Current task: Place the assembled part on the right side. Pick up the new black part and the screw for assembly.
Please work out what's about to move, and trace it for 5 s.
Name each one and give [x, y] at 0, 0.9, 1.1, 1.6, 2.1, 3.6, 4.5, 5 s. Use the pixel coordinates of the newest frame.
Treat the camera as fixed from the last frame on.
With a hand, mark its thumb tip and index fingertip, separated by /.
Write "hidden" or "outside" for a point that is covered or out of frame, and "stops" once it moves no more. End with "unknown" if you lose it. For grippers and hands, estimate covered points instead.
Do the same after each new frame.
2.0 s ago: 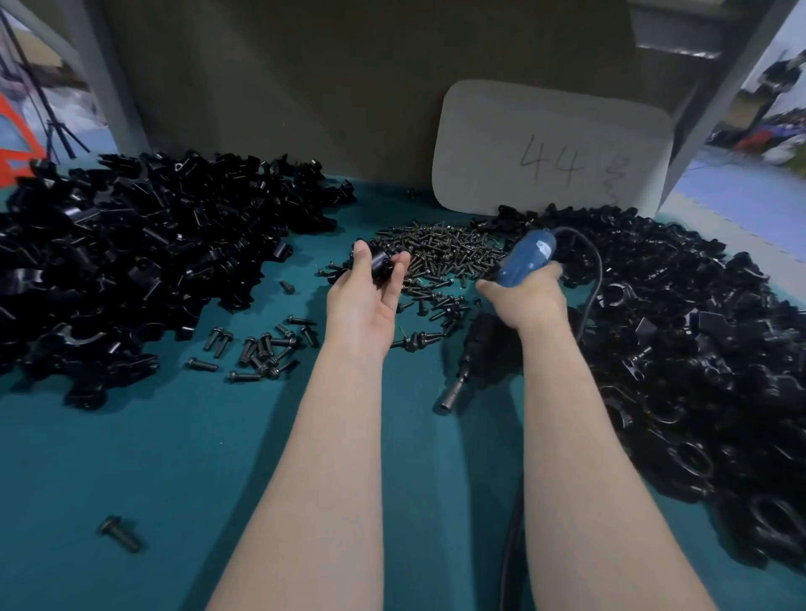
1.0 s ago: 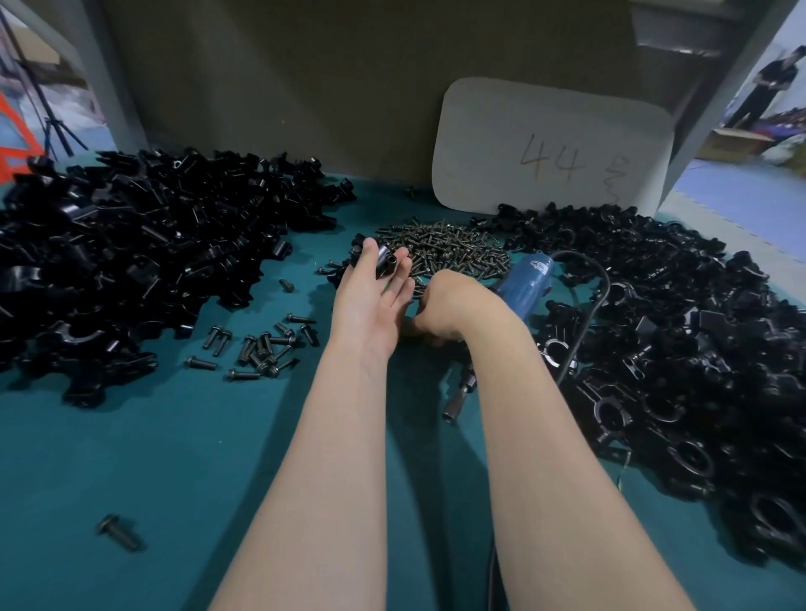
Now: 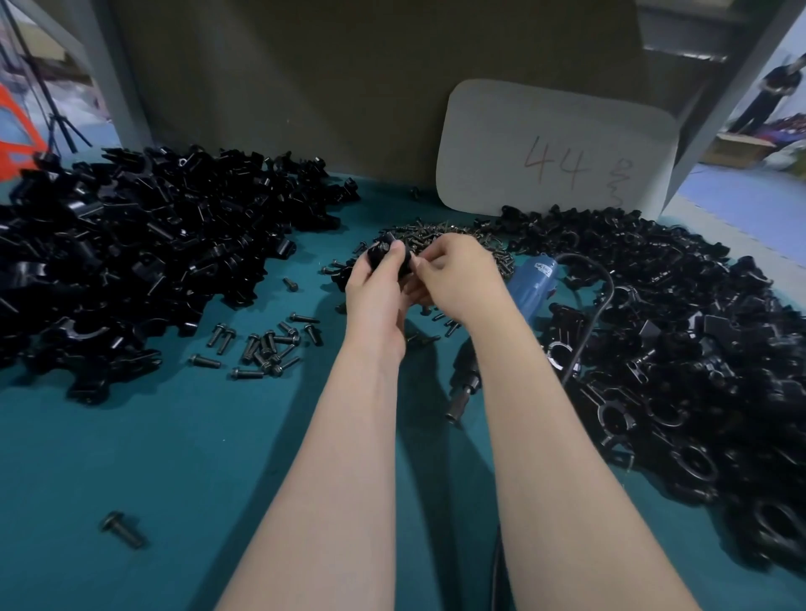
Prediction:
blue electric screwdriver: [523, 302] [523, 302] [506, 320] [503, 275] [535, 253] [567, 264] [590, 246] [587, 237]
black metal clamp: [389, 258] [391, 256] [399, 261] [395, 267] [394, 268] [355, 266] [377, 270] [371, 271]
left hand: [401, 248]/[404, 250] [399, 241]/[400, 249] [391, 240]/[404, 251] [388, 251]/[394, 257] [387, 253]/[394, 258] [368, 250]/[374, 265] [391, 254]/[394, 273] [386, 247]/[379, 267]
right hand: [412, 252]/[414, 263] [471, 243]/[507, 249] [470, 310]/[524, 271] [504, 241]/[505, 257] [545, 218]/[544, 236] [572, 211]/[576, 243] [592, 198]/[604, 229] [583, 200]/[610, 220]

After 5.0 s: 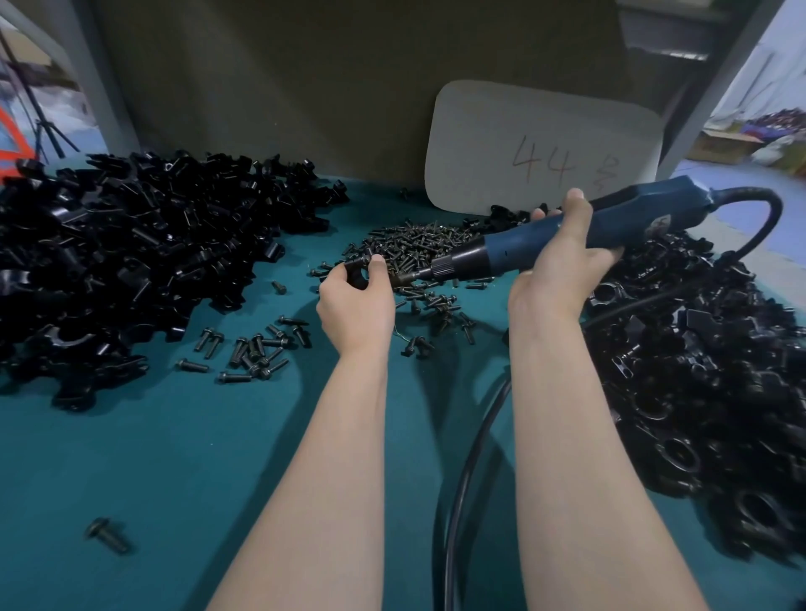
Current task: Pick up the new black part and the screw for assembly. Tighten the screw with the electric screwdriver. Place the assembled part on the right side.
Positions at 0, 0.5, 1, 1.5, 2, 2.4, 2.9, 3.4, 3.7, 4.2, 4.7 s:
blue electric screwdriver: [567, 236] [570, 217] [564, 220] [562, 205] [569, 209] [563, 234] [496, 311] [511, 307] stops
black metal clamp: [359, 272] [357, 273] [357, 272] [354, 272] [365, 274] [351, 263] [403, 257] [463, 250] [609, 261] hidden hidden
left hand: [373, 249]/[367, 268] [372, 248]/[353, 264] [371, 248]/[355, 265] [368, 249]/[352, 263] [381, 258]/[381, 275] [360, 248]/[358, 264] [394, 252]/[394, 223] [448, 252]/[443, 253] [591, 229]/[590, 242] [629, 246]/[627, 267] [238, 242]/[248, 233]
right hand: [566, 198]/[594, 218] [556, 180]/[599, 194] [552, 184]/[594, 197] [539, 172]/[587, 179] [552, 174]/[580, 172] [594, 154]/[585, 193] [467, 283]/[529, 241] [494, 232]/[489, 250] [640, 233]/[625, 246] [713, 247]/[696, 223] [342, 286]/[341, 259]

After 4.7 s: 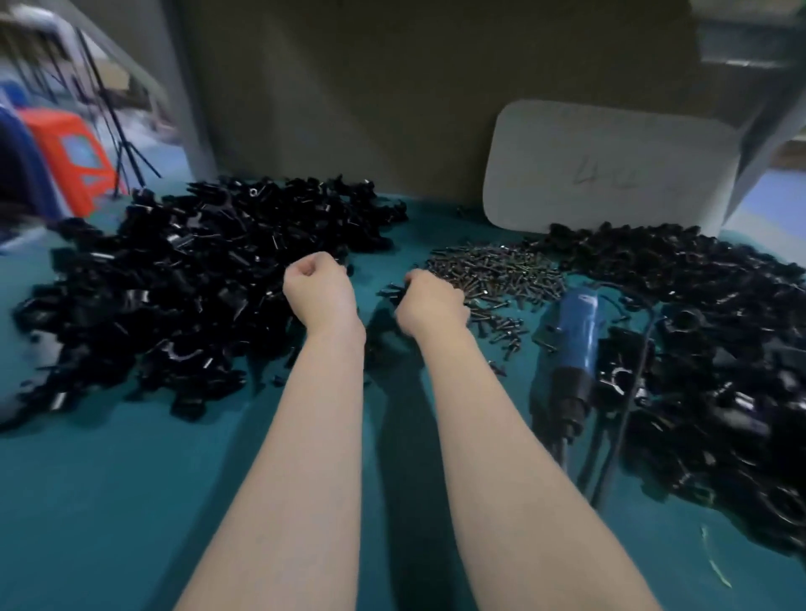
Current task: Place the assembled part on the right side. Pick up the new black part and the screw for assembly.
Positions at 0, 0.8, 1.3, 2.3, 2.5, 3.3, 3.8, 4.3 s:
black metal clamp: hidden [557, 245] [560, 261] [482, 285] [491, 283] [492, 276] [487, 275] [485, 279]
left hand: [321, 265]/[329, 257] [560, 241]/[565, 231] [561, 258]/[551, 256] [465, 281]/[477, 285] [485, 286]/[482, 285] [471, 282]/[485, 260] [485, 281]/[494, 263] [495, 277]/[473, 263]
right hand: [412, 307]/[409, 280] [609, 276]/[624, 290] [604, 277]/[615, 293] [504, 282]/[496, 261] [503, 282]/[498, 264] [504, 287]/[507, 261] [499, 286]/[501, 270] [501, 288]/[500, 276]

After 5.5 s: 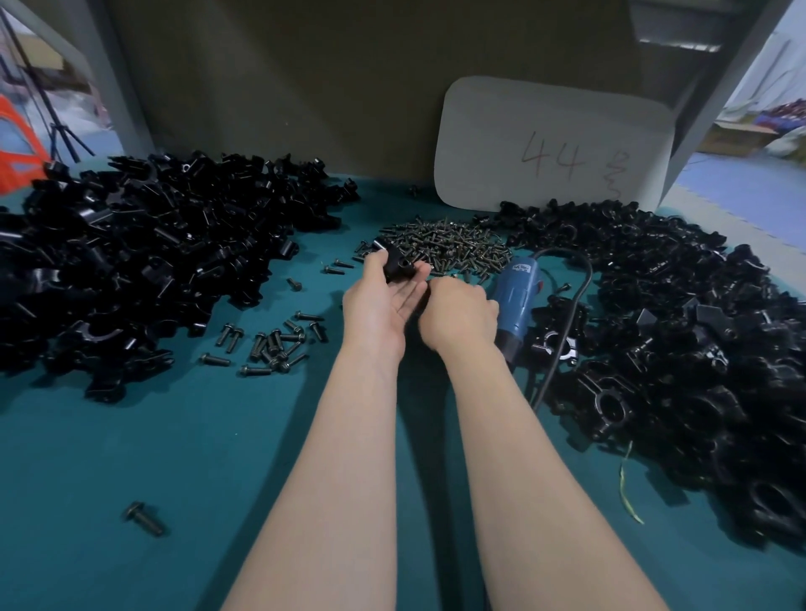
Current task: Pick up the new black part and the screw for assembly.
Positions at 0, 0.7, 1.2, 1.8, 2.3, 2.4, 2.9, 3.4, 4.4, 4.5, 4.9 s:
black metal clamp: [394, 259] [424, 261] [418, 259] [409, 268] [418, 271] [419, 271] [409, 272] [412, 275] [398, 269] [398, 268] [401, 257]
small dark screw: hidden hidden [423, 243] [431, 250] [425, 257] [425, 256] [421, 254] [420, 262] [382, 248] [380, 248] hidden
left hand: [384, 253]/[402, 259] [439, 255]/[411, 237] [432, 257]/[415, 237] [432, 253]/[420, 263] [437, 254]/[422, 268] [437, 253]/[422, 268] [415, 261]/[412, 273] [425, 259]/[413, 276] [400, 258]/[397, 259] [397, 257]/[395, 260] [407, 247]/[408, 254]
right hand: [437, 305]/[431, 294] [433, 247]/[426, 254] [432, 244]/[423, 250] [441, 236]/[444, 231] [444, 252]/[437, 249] [442, 250]/[434, 248] [426, 251]/[421, 241] [428, 249]/[430, 258] [425, 325]/[422, 324] [432, 319]/[428, 314] [436, 246]/[429, 238]

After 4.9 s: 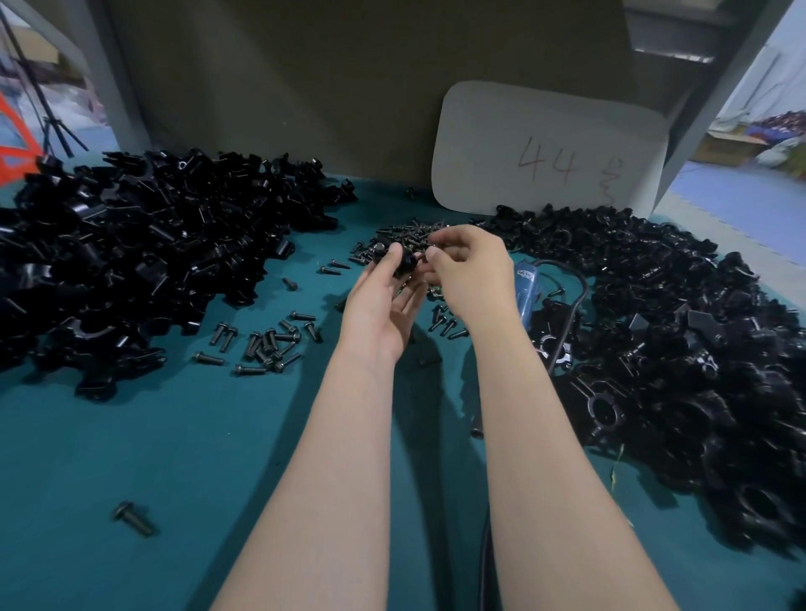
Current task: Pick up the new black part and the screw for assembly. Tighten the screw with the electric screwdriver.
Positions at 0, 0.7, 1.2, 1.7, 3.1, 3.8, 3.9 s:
blue electric screwdriver: [523, 305] [523, 305] [523, 305] [523, 305] [496, 321] [560, 241] [569, 244]
black metal clamp: [398, 258] [388, 254] [394, 257] [394, 262] [414, 259] [372, 272] [377, 272]
left hand: [404, 248]/[405, 256] [406, 248]/[396, 242] [415, 252]/[404, 238] [417, 256]/[411, 246] [421, 233]/[430, 243] [386, 269]/[377, 265] [388, 272]/[379, 264]
right hand: [433, 249]/[426, 240] [425, 258]/[413, 268] [423, 252]/[415, 287] [429, 271]/[425, 289] [475, 308]/[524, 292] [563, 192]/[552, 206] [602, 182]/[572, 207]

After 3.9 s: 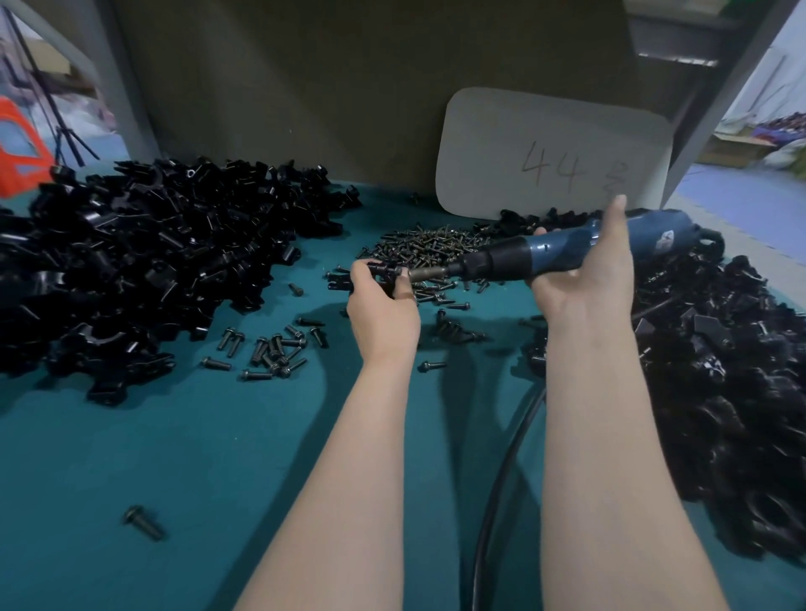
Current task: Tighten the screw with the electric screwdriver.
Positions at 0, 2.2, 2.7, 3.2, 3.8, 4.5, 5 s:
blue electric screwdriver: [573, 249] [582, 265] [581, 254] [581, 243] [590, 233] [584, 256] [586, 242]
black metal clamp: [382, 277] [390, 286] [393, 288] [393, 290] [402, 295] [386, 280] [377, 277]
left hand: [393, 277]/[384, 269] [408, 281]/[393, 291] [408, 284]/[396, 292] [407, 288]/[391, 295] [420, 297]/[401, 308] [390, 262]/[379, 276] [395, 265]/[386, 276]
right hand: [606, 187]/[576, 212] [586, 225]/[589, 247] unknown

